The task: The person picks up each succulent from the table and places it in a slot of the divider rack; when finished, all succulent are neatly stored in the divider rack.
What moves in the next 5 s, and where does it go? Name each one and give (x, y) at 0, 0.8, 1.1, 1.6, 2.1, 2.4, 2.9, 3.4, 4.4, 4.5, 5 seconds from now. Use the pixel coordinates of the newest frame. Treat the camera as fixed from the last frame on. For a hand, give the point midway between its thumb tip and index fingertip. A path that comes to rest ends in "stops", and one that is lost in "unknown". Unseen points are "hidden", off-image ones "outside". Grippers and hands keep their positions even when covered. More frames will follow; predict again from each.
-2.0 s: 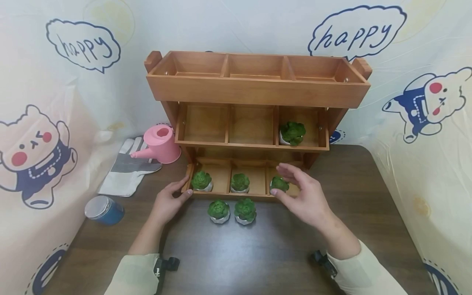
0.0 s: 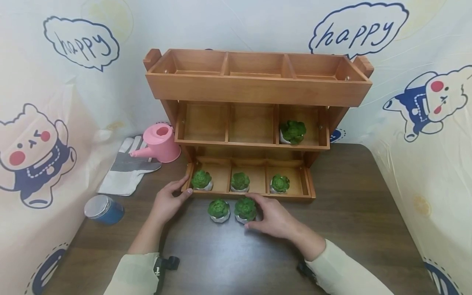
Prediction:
green succulent in white pot: (246, 211) (244, 211) (244, 211) (245, 209) (245, 204) (245, 197) (245, 185) (243, 176) (243, 151) (243, 148) (244, 134)
right hand: (239, 210) (234, 209) (234, 210) (235, 207) (237, 202) (237, 196) (237, 183) (235, 174) (235, 150) (235, 147) (236, 132)

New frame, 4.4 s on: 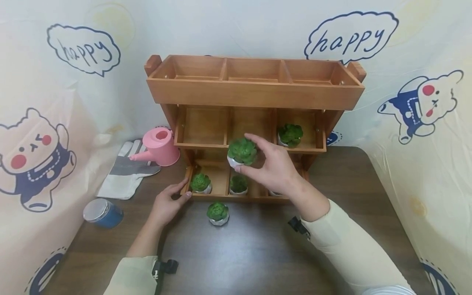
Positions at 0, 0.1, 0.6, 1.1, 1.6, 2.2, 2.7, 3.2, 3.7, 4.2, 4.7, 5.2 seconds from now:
green succulent in white pot: (241, 153) (241, 151) (242, 137) (241, 131) stops
right hand: (234, 152) (234, 149) (234, 135) (233, 129) (233, 133) (238, 134) (243, 139) (243, 150) (240, 160) (234, 171) (225, 184) (219, 194)

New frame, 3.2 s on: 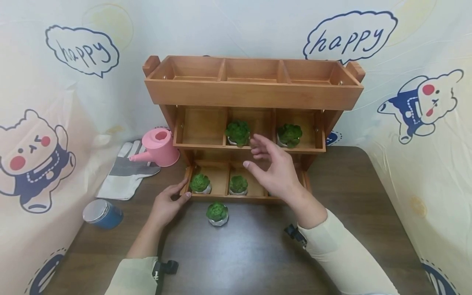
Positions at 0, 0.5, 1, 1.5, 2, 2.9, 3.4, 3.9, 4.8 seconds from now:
right hand: (242, 150) (239, 161) (233, 171) (224, 184) (218, 195) (212, 210) (210, 211) (208, 211) (206, 207)

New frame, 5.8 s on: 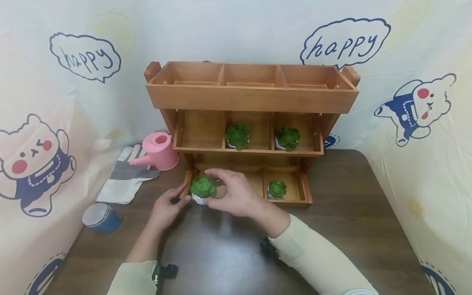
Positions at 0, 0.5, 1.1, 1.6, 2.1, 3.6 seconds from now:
green succulent in white pot: (203, 189) (197, 178) (192, 157) (190, 142) (187, 134) (190, 137)
right hand: (197, 187) (192, 176) (186, 156) (185, 142) (182, 133) (196, 153)

